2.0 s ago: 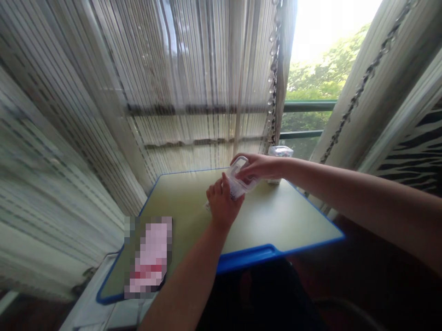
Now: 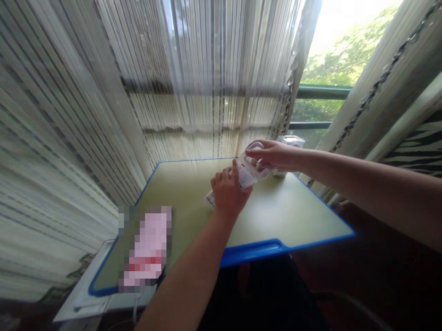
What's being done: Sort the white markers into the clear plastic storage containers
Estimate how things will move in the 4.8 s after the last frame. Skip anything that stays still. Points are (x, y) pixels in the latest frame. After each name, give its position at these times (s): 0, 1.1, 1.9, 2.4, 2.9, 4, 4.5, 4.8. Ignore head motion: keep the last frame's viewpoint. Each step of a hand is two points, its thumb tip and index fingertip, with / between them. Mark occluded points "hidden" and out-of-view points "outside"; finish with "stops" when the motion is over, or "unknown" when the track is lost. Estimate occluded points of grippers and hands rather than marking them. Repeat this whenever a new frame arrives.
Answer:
clear plastic container of white markers: (231, 183) (237, 181) (241, 186) (242, 188) (241, 186) (232, 194) stops
clear plastic lid with handle: (254, 162) (249, 164) (248, 161) (247, 161) (250, 160) (267, 187) (268, 189) (270, 190)
left hand: (250, 183)/(234, 160) (256, 184)/(233, 160) (256, 184)/(237, 164) (257, 183)/(239, 168) (256, 183)/(238, 161) (250, 198)/(251, 177) stops
right hand: (243, 154)/(247, 154) (235, 151)/(240, 156) (230, 150)/(238, 141) (226, 152)/(236, 156) (229, 146)/(244, 150) (264, 180)/(262, 183) (265, 181)/(263, 186) (268, 181)/(264, 185)

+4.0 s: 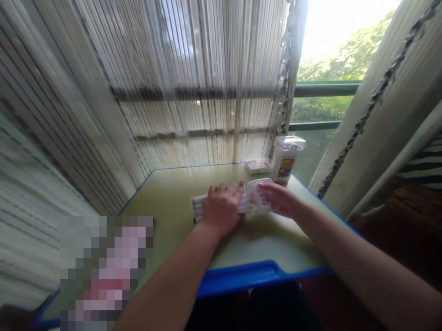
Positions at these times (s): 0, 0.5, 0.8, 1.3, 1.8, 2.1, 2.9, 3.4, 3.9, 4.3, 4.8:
clear plastic lid with handle: (260, 196) (262, 198) (263, 198) (264, 198) (268, 197) (286, 183) (268, 193) (267, 196) stops
right hand: (257, 187)/(255, 190) (258, 188)/(256, 194) (260, 188)/(257, 193) (259, 188)/(258, 193) (263, 190)/(263, 193) (277, 179)/(273, 181) (267, 183)/(260, 187) (263, 186)/(259, 189) (263, 189)/(259, 194) stops

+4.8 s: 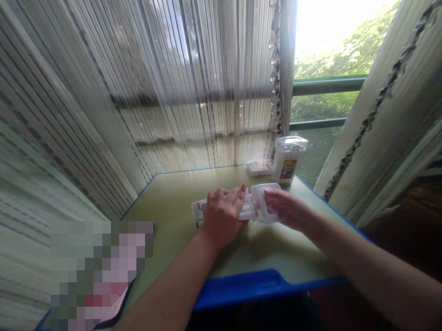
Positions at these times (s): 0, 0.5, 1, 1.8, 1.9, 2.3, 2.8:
clear plastic container of white markers: (223, 209) (232, 202) (229, 200) (234, 203) stops
clear plastic lid with handle: (267, 202) (263, 192) (236, 180) (234, 169) (231, 167) (215, 163) (205, 167)
left hand: (250, 213)/(246, 185) (251, 211)/(238, 177) (241, 204)/(217, 171) (239, 195)/(224, 172) (240, 195)/(225, 172) (242, 195)/(227, 186) (239, 194)/(221, 180)
right hand: (264, 192)/(261, 197) (256, 179)/(250, 177) (222, 162)/(225, 163) (224, 183)/(225, 158) (222, 182)/(222, 159) (211, 184)/(208, 164) (206, 191)/(198, 156)

